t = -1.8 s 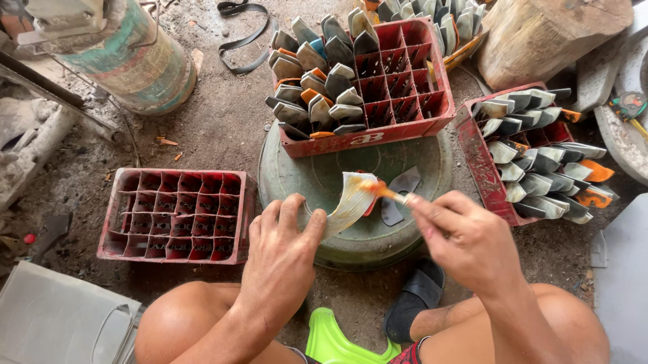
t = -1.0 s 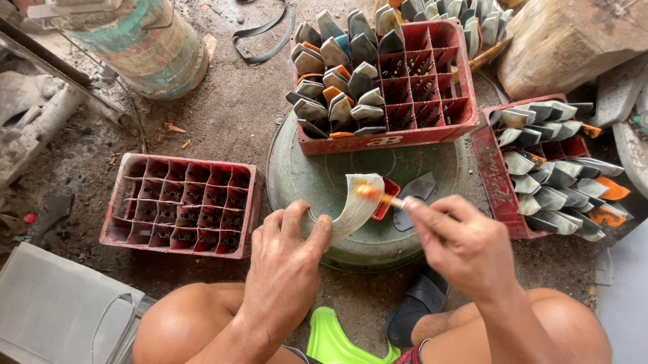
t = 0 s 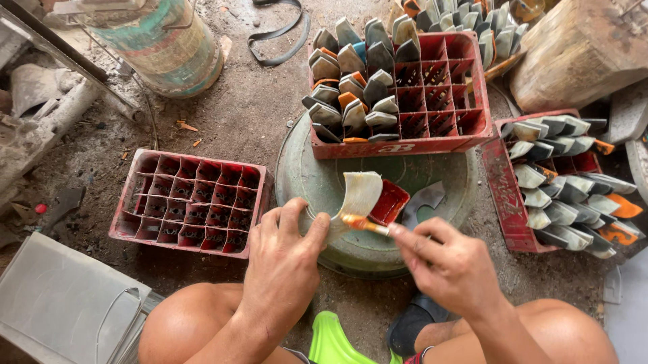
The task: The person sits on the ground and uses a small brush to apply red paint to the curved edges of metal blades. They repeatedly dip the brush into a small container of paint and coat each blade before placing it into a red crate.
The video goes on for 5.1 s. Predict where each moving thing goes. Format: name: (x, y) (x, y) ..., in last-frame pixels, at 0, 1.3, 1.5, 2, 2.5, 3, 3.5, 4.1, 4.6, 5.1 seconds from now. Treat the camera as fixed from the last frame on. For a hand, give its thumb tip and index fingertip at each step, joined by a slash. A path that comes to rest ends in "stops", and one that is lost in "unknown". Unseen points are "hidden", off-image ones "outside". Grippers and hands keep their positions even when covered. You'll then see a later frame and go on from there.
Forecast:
orange-stained toothbrush: (376, 227) (469, 180) (403, 295) (493, 192) (568, 182) (546, 146) (595, 128) (598, 133) (592, 135) (600, 132)
white curved blade: (353, 205) (360, 211) (350, 231) (434, 233) (481, 216) (471, 172) (421, 47) (414, 50) (419, 58) hidden
left hand: (306, 249)/(323, 218) (337, 259)/(336, 223) (356, 241)/(361, 229) (417, 279)/(426, 234) (466, 255)/(445, 183) (431, 183)/(425, 162) (403, 42)/(381, 32) (415, 42)/(384, 25) (408, 43)/(398, 33) (428, 35)/(428, 28)
right hand: (400, 246)/(390, 228) (431, 222)/(450, 174) (393, 292)/(389, 263) (463, 235)/(461, 176) (535, 205)/(516, 163) (531, 161)/(502, 135) (604, 120)/(546, 118) (579, 134)/(545, 122) (567, 137)/(541, 123) (573, 138)/(546, 121)

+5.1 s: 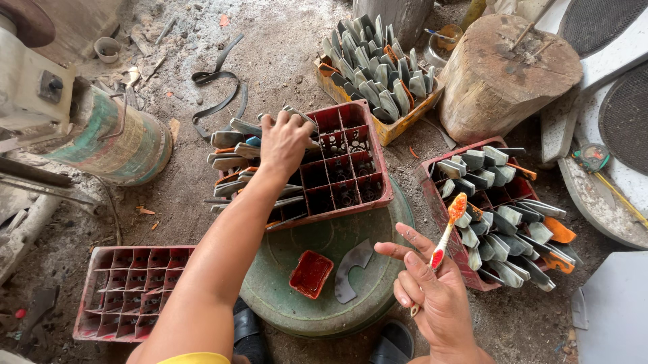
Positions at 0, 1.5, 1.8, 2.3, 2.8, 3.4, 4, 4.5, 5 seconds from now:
orange-stained toothbrush: (442, 244) (308, 302) (301, 298) (305, 305) (315, 300) (317, 334) (255, 362) outside (259, 354)
dark grey curved blade: (348, 266) (273, 352) (278, 347) (282, 346) (274, 354) (229, 350) (220, 360) (223, 360) (219, 363)
small red paint container: (311, 274) (311, 274) (304, 284) (289, 296) (253, 346) stops
left hand: (308, 136)/(308, 128) outside/(268, 363) outside/(275, 353) (278, 363)/(278, 350) outside/(269, 357) outside outside outside outside
right hand: (414, 255)/(401, 229) (316, 316)/(313, 302) (306, 308)/(309, 302) (313, 312)/(312, 306) (328, 312)/(326, 301) (336, 346)/(319, 338) outside/(262, 359) outside outside/(264, 354)

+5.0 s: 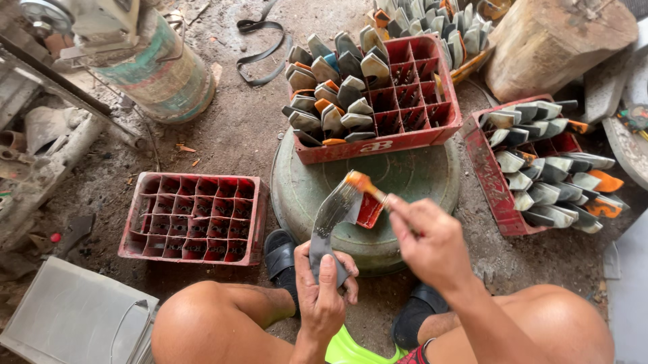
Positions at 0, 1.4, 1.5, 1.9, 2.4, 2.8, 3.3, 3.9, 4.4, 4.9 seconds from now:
orange-stained toothbrush: (383, 198) (351, 255) (347, 268) (348, 260) (368, 223) (365, 229) (421, 175) (385, 196) (400, 164) (382, 158)
dark grey curved blade: (328, 220) (333, 232) (332, 235) (334, 234) (312, 231) (312, 230) (346, 210) (359, 172) (362, 169) (354, 166)
left hand: (325, 258)/(327, 248) (279, 288)/(329, 259) (275, 292)/(327, 260) (276, 298)/(326, 261) (276, 280)/(313, 264) (280, 272)/(309, 264) (330, 263)/(324, 239) (336, 218)/(325, 185) (334, 215)/(330, 183) (330, 215)/(325, 183)
right hand: (394, 218)/(389, 196) (375, 271)/(358, 254) (374, 277)/(356, 265) (374, 272)/(356, 258) (381, 245)/(374, 224) (383, 248)/(374, 225) (437, 199)/(431, 176) (410, 212)/(394, 197) (423, 181)/(411, 164) (399, 184)/(390, 159)

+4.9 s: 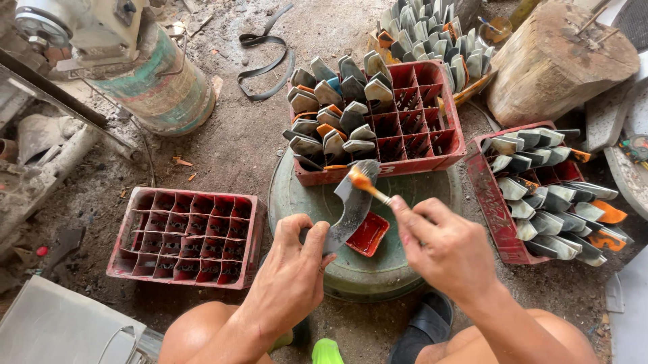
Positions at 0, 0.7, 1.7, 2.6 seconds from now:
orange-stained toothbrush: (383, 198) (367, 215) (412, 172) (393, 202)
left hand: (329, 256)/(323, 223) (322, 254)/(319, 223) (327, 257)/(316, 222) (300, 253)/(306, 221)
right hand: (400, 225)/(391, 200) (385, 237)/(375, 213) (426, 197)/(424, 173) (412, 222)/(405, 201)

